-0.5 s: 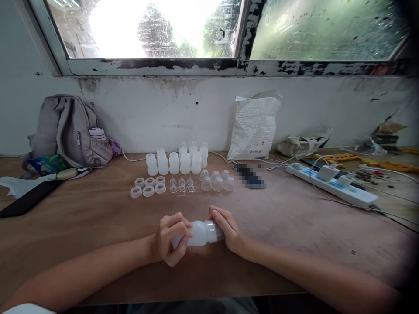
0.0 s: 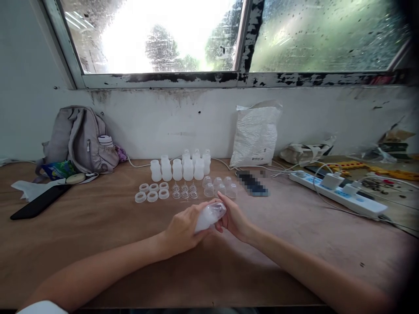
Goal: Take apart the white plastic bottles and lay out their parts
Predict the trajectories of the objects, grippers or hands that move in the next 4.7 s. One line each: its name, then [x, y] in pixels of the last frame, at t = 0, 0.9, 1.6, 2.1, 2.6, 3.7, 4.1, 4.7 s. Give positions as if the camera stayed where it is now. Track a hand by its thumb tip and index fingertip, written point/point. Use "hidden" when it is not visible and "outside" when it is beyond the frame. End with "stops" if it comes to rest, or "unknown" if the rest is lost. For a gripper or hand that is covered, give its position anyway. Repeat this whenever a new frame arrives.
white baby bottle with clear cap: [209, 216] [196, 203] [190, 189] [173, 136] [177, 156] stops
left hand: [211, 231]/[210, 205] [204, 210]/[196, 183] [196, 178]/[194, 164] [175, 130]/[173, 122] [178, 150]/[178, 144] [179, 155]/[178, 149] [176, 168]/[178, 163] [163, 198]/[163, 195]
right hand: [218, 194]/[211, 208] [205, 217]/[201, 205] [205, 218]/[200, 209] [207, 217]/[202, 212] [208, 218]/[202, 213] [208, 218]/[202, 216] [208, 219]/[202, 216] [181, 202]/[175, 198]

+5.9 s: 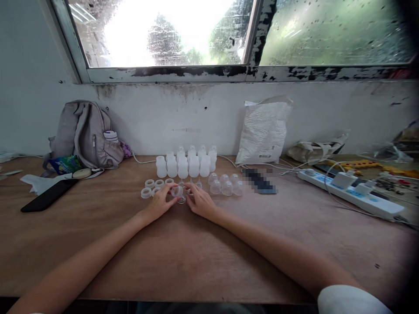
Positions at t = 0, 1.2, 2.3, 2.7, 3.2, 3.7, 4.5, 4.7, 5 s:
white plastic screw ring: [176, 191] [176, 198] [179, 197] stops
left hand: [179, 198]/[179, 187] [183, 205]/[182, 197] [177, 201]/[180, 193] [177, 204]/[179, 195] [177, 202]/[179, 195] [180, 197]/[181, 190] [181, 197]/[178, 199] stops
right hand: [188, 197]/[183, 187] [183, 197]/[181, 195] [184, 200]/[180, 193] [184, 203]/[181, 195] [186, 202]/[181, 195] [184, 197]/[180, 192] [184, 197]/[181, 197] stops

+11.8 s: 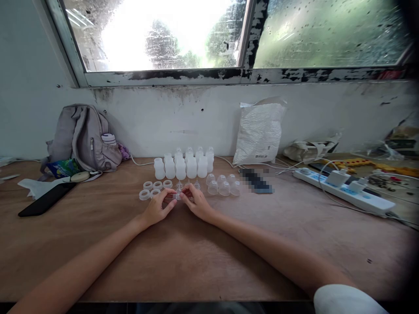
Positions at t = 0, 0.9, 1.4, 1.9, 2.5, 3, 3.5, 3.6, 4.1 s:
white plastic bottle body: [168, 160] [168, 160] [168, 160] [168, 160] [168, 160] [169, 158] [169, 139] [170, 136] [189, 188]
white plastic screw ring: [177, 196] [176, 203] [176, 203] [178, 203] [178, 203] [179, 203] [179, 203] [179, 203] [196, 173]
clear silicone nipple: [178, 194] [176, 199] [176, 200] [178, 201] [178, 201] [179, 201] [179, 200] [179, 200] [196, 169]
left hand: [175, 201]/[177, 194] [178, 201]/[176, 194] [167, 182]/[168, 181] [167, 150]/[166, 150] [165, 155]/[164, 154] [171, 154]/[166, 155] [165, 130]/[162, 132] [164, 127]/[161, 131] [186, 180]/[183, 181]
right hand: [182, 196]/[182, 193] [178, 202]/[175, 197] [178, 202]/[176, 198] [180, 202]/[178, 199] [180, 203]/[178, 199] [180, 203]/[178, 198] [180, 202]/[178, 199] [180, 200]/[179, 197] [202, 171]/[201, 171]

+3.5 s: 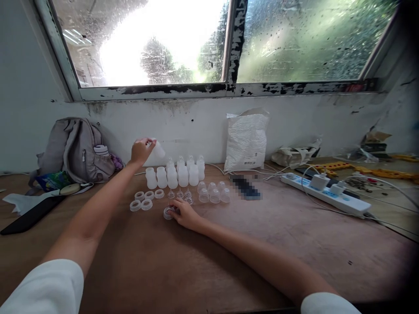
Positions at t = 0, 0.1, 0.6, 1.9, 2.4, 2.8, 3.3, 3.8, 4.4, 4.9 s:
white plastic bottle body: [157, 150] [157, 148] [174, 198] [180, 208] [179, 210] [177, 207] [178, 208] [178, 208] [177, 212] [182, 217]
white plastic screw ring: [168, 213] [168, 212] [185, 182] [179, 194] [179, 193] [176, 192] [178, 193] [178, 193] [178, 193] [185, 195]
clear silicone nipple: [168, 210] [168, 210] [185, 178] [179, 188] [179, 188] [176, 185] [178, 187] [178, 187] [178, 186] [185, 186]
left hand: [155, 141]/[152, 143] [153, 139]/[151, 142] [174, 189]/[172, 191] [189, 210]/[189, 201] [188, 211]/[188, 205] [188, 207]/[186, 205] [189, 209]/[187, 206] [189, 208]/[187, 206] [186, 209]/[186, 207] [193, 212]/[193, 210]
right hand: [169, 212]/[168, 208] [170, 210]/[168, 207] [190, 180]/[189, 180] [175, 198]/[174, 190] [174, 197]/[174, 189] [181, 193]/[176, 185] [177, 196]/[174, 188] [177, 197]/[174, 192] [177, 196]/[172, 187] [177, 193]/[174, 192]

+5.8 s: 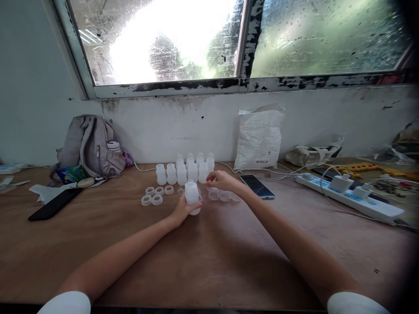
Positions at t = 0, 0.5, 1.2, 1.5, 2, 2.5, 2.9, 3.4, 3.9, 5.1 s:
white plastic bottle body: [192, 203] [199, 207] [200, 207] [199, 212] [199, 218] [203, 227] [199, 217] [207, 231] [207, 233] [203, 235]
white plastic screw ring: [191, 188] [198, 193] [200, 194] [214, 208] [215, 216] [221, 227] [216, 217] [227, 237] [227, 234] [225, 237]
clear silicone nipple: [191, 181] [198, 187] [200, 187] [221, 205] [224, 216] [230, 227] [225, 217] [238, 241] [236, 234] [234, 238]
clear plastic dome cap: hidden [203, 175] [200, 186] [223, 205] [226, 216] [232, 227] [227, 217] [240, 241] [238, 234] [236, 238]
left hand: [202, 203]/[198, 196] [207, 212]/[202, 199] [207, 215]/[205, 202] [207, 215]/[203, 202] [199, 207]/[202, 210] [201, 218]/[206, 221] [195, 203]/[198, 209] [198, 204]/[200, 218] [202, 215]/[205, 228] [197, 203]/[201, 214]
right hand: [205, 184]/[206, 182] [206, 178]/[206, 171] [199, 201]/[195, 183] [216, 209]/[216, 198] [216, 225]/[213, 209] [220, 239]/[214, 219] [217, 225]/[213, 211] [217, 209]/[213, 220] [224, 210]/[223, 223] [219, 218]/[223, 228]

